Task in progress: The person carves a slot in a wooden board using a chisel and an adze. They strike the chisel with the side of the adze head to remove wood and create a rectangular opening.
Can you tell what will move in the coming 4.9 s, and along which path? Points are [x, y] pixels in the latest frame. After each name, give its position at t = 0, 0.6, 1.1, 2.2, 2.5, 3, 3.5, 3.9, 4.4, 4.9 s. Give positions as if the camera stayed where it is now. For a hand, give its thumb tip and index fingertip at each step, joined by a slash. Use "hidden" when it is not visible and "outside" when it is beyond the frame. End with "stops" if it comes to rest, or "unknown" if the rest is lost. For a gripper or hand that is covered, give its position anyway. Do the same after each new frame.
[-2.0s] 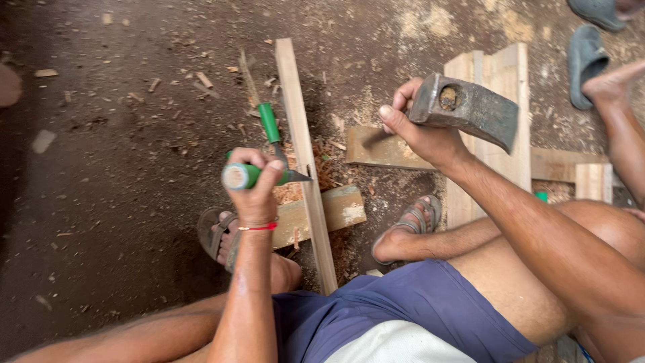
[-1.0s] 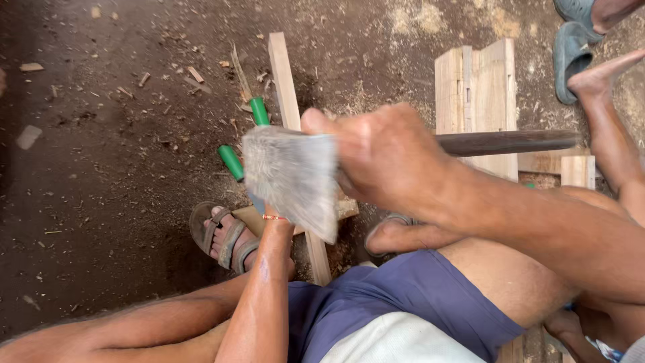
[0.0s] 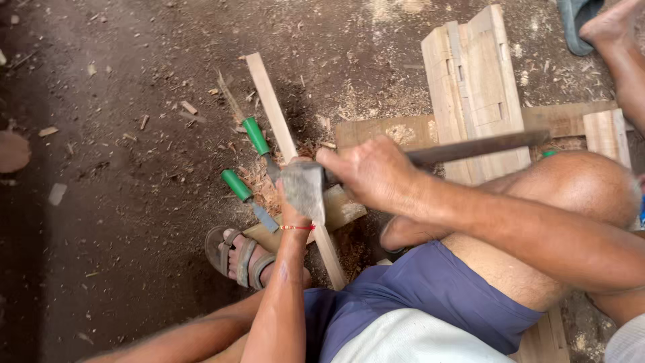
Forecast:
green-handled chisel: hidden [275, 128] [283, 164] [329, 198] [332, 197] [328, 194] [327, 193] [327, 193] [330, 192] [325, 189]
steel adze with dark wooden handle: [328, 177] [441, 123] [449, 101] [433, 80] [427, 83] [426, 87] [424, 88] [424, 88] [423, 89] [404, 110]
left hand: [318, 172]/[316, 165] [318, 114]/[297, 122] [313, 154]/[281, 147] [361, 211]/[352, 195] [368, 213]/[357, 195] [364, 211]/[353, 192] [363, 208]/[352, 189] [362, 209]/[351, 189] [365, 204]/[355, 191] [360, 202]/[348, 185]
right hand: [343, 180]/[328, 161] [385, 122]/[405, 124] [390, 104]/[409, 104] [389, 90]/[399, 95] [384, 94]/[395, 98] [383, 96]/[394, 102] [382, 97]/[394, 102] [382, 99]/[393, 102] [380, 99]/[393, 105] [361, 122]/[367, 117]

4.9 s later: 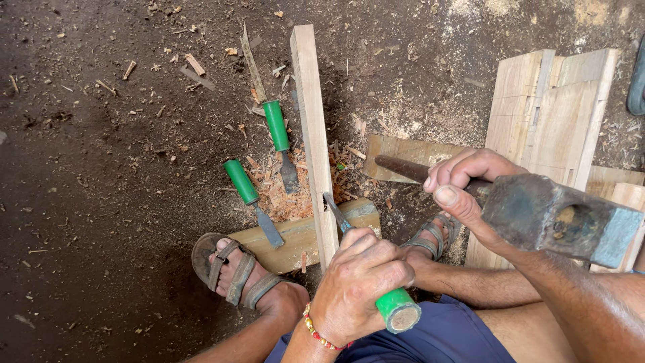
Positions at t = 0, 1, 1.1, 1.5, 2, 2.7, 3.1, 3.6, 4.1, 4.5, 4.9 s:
green-handled chisel: [369, 267] [363, 275] [365, 273] [368, 271] [362, 220] [337, 196] [370, 196] [346, 184] [355, 200] [382, 284] [366, 259]
steel adze with dark wooden handle: [514, 207] [528, 327] [499, 332] [458, 318] [547, 338] [449, 265] [534, 218] [605, 175] [599, 158] [583, 138] [566, 131]
left hand: [414, 302]/[406, 281] [407, 308]/[397, 289] [409, 307]/[399, 288] [394, 288]/[392, 263] [372, 239]/[389, 221] [361, 212]/[367, 188] [427, 219]/[391, 207] [389, 196]/[371, 188] [398, 200]/[372, 196] [424, 323]/[421, 302] [410, 296]/[401, 271]
right hand: [441, 192]/[450, 186] [480, 314]/[500, 311] [453, 303]/[447, 289] [428, 296]/[441, 289] [438, 334]/[468, 291] [418, 288]/[433, 258] [461, 194]/[491, 190] [540, 151]/[572, 154] [530, 138]/[560, 141] [510, 123]/[539, 129] [511, 120]/[541, 130]

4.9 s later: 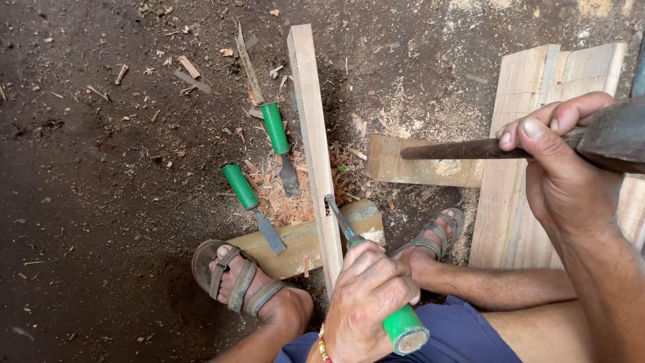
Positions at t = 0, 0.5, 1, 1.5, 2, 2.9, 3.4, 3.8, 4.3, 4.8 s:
green-handled chisel: [374, 281] [372, 280] [373, 277] [370, 272] [383, 268] [375, 269] [375, 261] [386, 279] [355, 234] [349, 220]
steel adze with dark wooden handle: [590, 141] [585, 144] [584, 143] [560, 159] [520, 200] [534, 290] [480, 312] [470, 317] outside [513, 350]
left hand: [422, 321]/[413, 295] [423, 324]/[412, 295] [421, 315]/[414, 292] [419, 307]/[406, 280] [434, 303]/[422, 281] [425, 304]/[410, 280] [431, 295]/[409, 272] [418, 292]/[408, 273] [384, 258]/[397, 231] [370, 244]/[382, 218]
right hand: [528, 128]/[560, 139] [522, 134]/[554, 142] [522, 132]/[555, 142] [492, 148]/[524, 150] [450, 185]/[478, 176] [480, 294]/[488, 299] [483, 314]/[464, 279] [452, 300]/[463, 283] outside/[512, 356] outside/[488, 333]

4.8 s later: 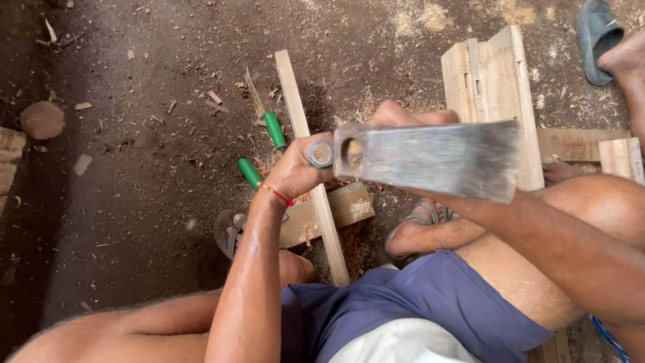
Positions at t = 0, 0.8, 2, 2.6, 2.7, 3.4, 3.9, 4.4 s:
green-handled chisel: [321, 156] [319, 152] [293, 142] [327, 158] [329, 161] [319, 154] [315, 168] [316, 147]
steel adze with dark wooden handle: [393, 154] [381, 154] [449, 104] [418, 124] [427, 149] [382, 163] [371, 177] [424, 143]
left hand: [339, 175]/[344, 153] [343, 170]/[342, 153] [318, 157]/[311, 142] [333, 168]/[339, 154] [337, 169]/[343, 155] [339, 160]/[341, 144] [340, 177]/[334, 164] [346, 152]/[327, 146]
right hand: [363, 188]/[377, 148] [350, 183]/[361, 148] [401, 108]/[418, 104] [372, 143]/[386, 126] [372, 162]/[380, 149] [358, 188]/[372, 159] [356, 203]/[369, 168] [367, 137]/[385, 131]

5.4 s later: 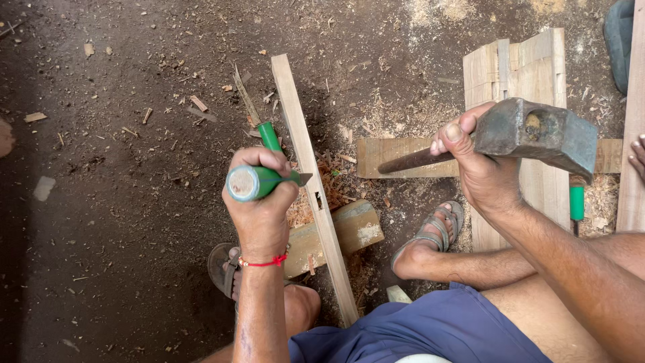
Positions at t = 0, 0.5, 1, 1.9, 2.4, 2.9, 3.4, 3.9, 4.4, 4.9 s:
green-handled chisel: [267, 180] [260, 205] [263, 209] [267, 208] [270, 207] [265, 218] [261, 221] [261, 219] [256, 220] hidden
steel adze with dark wooden handle: [499, 132] [480, 132] [473, 135] [320, 207] [459, 152] [448, 124] [408, 137] [393, 146] [361, 183] [341, 243]
left hand: [293, 184]/[275, 165] [261, 213]/[237, 199] [262, 220]/[240, 208] [313, 208]/[292, 182] [289, 209]/[266, 202] [272, 228]/[248, 219] [267, 232]/[243, 223] [264, 230]/[241, 221] [291, 214]/[268, 206] [320, 192]/[302, 172]
right hand: [453, 129]/[465, 126] [426, 133]/[438, 132] [415, 139]/[427, 138] [350, 196]/[320, 181] [396, 190]/[395, 167] [381, 183]/[382, 159] [371, 193]/[369, 169] [364, 197]/[364, 168] [349, 234]/[342, 204] [335, 240]/[352, 221]

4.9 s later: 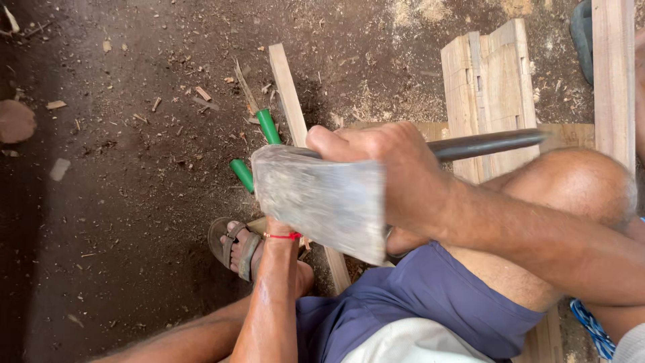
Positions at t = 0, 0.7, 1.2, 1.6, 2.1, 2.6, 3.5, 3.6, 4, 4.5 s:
green-handled chisel: hidden hidden [299, 141] [371, 124] [386, 134] [391, 137] [385, 141] [383, 140] [355, 150] hidden
steel adze with dark wooden handle: [322, 182] [363, 161] [444, 130] [479, 104] [490, 98] [483, 99] [440, 116] [452, 115] [418, 152] [384, 173]
left hand: [312, 171]/[296, 154] [325, 160]/[318, 143] [340, 140]/[323, 140] [394, 146]/[387, 123] [400, 156]/[398, 134] [397, 158]/[399, 134] [388, 161]/[396, 136] [386, 161]/[397, 137] [365, 175]/[379, 147] [354, 195]/[361, 165]
right hand: [318, 181]/[330, 160] [355, 173]/[378, 146] [387, 130]/[399, 131] [432, 103]/[445, 102] [444, 97]/[459, 96] [435, 100]/[451, 98] [423, 138]/[435, 145] [425, 136]/[430, 134] [396, 157]/[400, 132] [366, 183]/[367, 165]

